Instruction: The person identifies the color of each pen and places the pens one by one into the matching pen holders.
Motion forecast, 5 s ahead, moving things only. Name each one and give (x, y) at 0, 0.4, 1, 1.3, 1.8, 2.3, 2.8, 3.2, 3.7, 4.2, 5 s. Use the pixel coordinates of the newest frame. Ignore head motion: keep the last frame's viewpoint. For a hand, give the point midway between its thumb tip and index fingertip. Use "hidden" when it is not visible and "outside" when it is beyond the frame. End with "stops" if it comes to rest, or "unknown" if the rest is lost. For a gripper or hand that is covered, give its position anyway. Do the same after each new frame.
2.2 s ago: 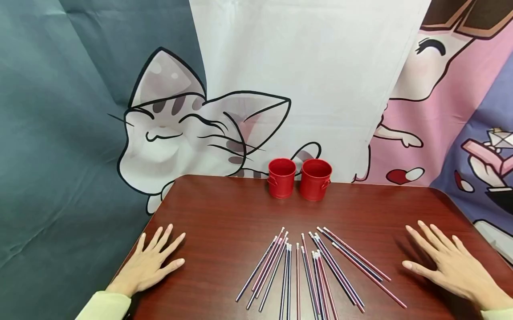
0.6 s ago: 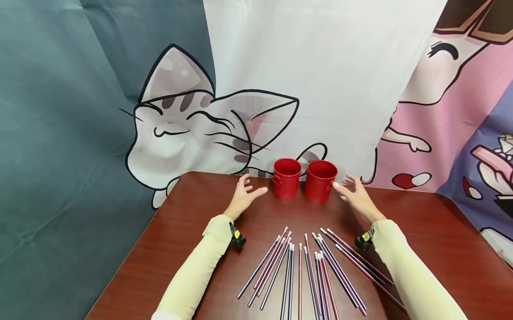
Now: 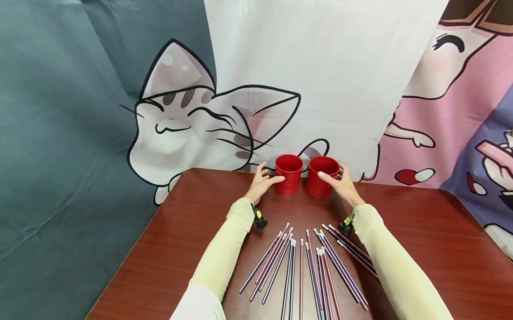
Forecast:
small red metal bucket: (289, 174) (289, 174) (289, 176) (285, 181) (281, 193) (280, 196) stops
wider red metal bucket: (322, 177) (322, 176) (322, 179) (325, 185) (329, 197) (330, 201) (326, 199) stops
left hand: (273, 169) (282, 166) (286, 168) (283, 175) (277, 186) (276, 189) (275, 191) (271, 198) (272, 190) stops
right hand: (330, 168) (327, 167) (328, 171) (329, 178) (335, 190) (336, 194) (344, 197) (348, 223) (348, 241) (351, 245) (353, 242)

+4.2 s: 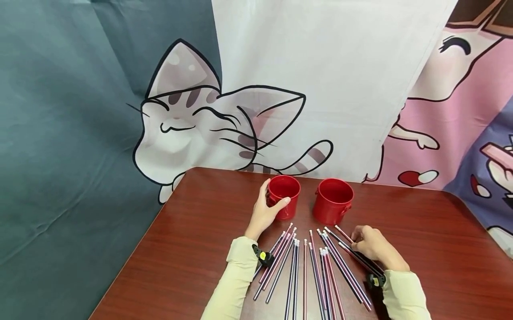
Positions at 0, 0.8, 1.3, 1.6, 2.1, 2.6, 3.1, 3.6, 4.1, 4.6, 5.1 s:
red striped pencil: (366, 252) (362, 248) (360, 235) (355, 225) (349, 216) (332, 201) (310, 181) (299, 168) (297, 176) (292, 188) (289, 191)
right hand: (355, 245) (357, 242) (357, 224) (356, 213) (352, 207) (334, 195) (312, 174) (301, 160) (300, 165) (293, 182) (289, 189)

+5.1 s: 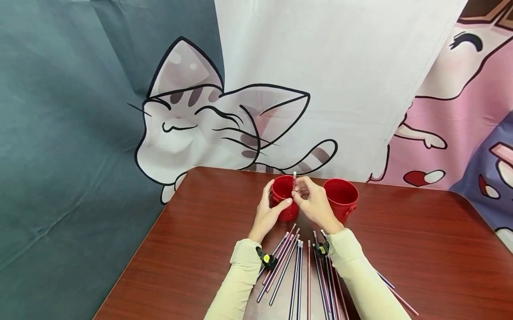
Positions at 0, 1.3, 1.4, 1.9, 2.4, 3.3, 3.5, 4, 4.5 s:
right hand: (293, 190) (333, 191) (340, 191) (350, 196) stops

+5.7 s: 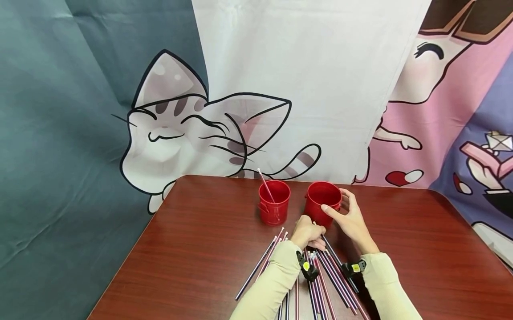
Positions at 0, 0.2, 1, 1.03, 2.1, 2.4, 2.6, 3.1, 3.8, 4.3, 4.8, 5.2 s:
dark blue striped pencil: (341, 265) (331, 252) (307, 207) (306, 204) (319, 155) (318, 164) (318, 170) (318, 183) (317, 192) (316, 193) (313, 187) (313, 187)
left hand: (321, 234) (317, 230) (304, 186) (304, 183) (328, 136) (326, 143) (327, 150) (324, 167) (321, 183) (320, 187) (306, 192) (285, 193)

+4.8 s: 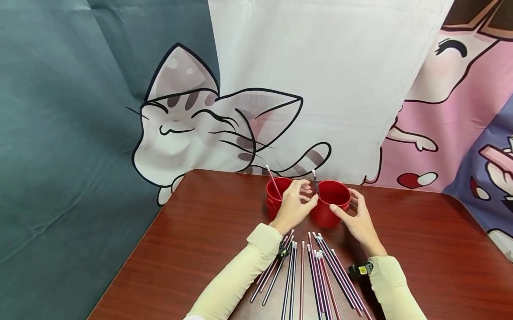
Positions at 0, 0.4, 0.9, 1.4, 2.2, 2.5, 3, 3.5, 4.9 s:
red striped pencil: (353, 287) (353, 287) (353, 287) (353, 287) (353, 287) (352, 286) (351, 283) (341, 258) (297, 169)
left hand: (315, 191) (294, 191) (275, 191) stops
right hand: (343, 199) (343, 199) (341, 199) (341, 205) (342, 258) (342, 265) (341, 263) (335, 230) (300, 155)

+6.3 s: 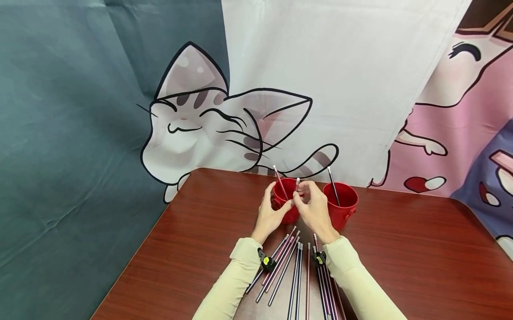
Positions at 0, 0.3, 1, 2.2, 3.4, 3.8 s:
red striped pencil: (294, 196) (301, 193) (298, 184) stops
left hand: (283, 192) (283, 192) (283, 194) (283, 194) (332, 238) (338, 245)
right hand: (296, 191) (304, 190) (353, 194) (350, 200) stops

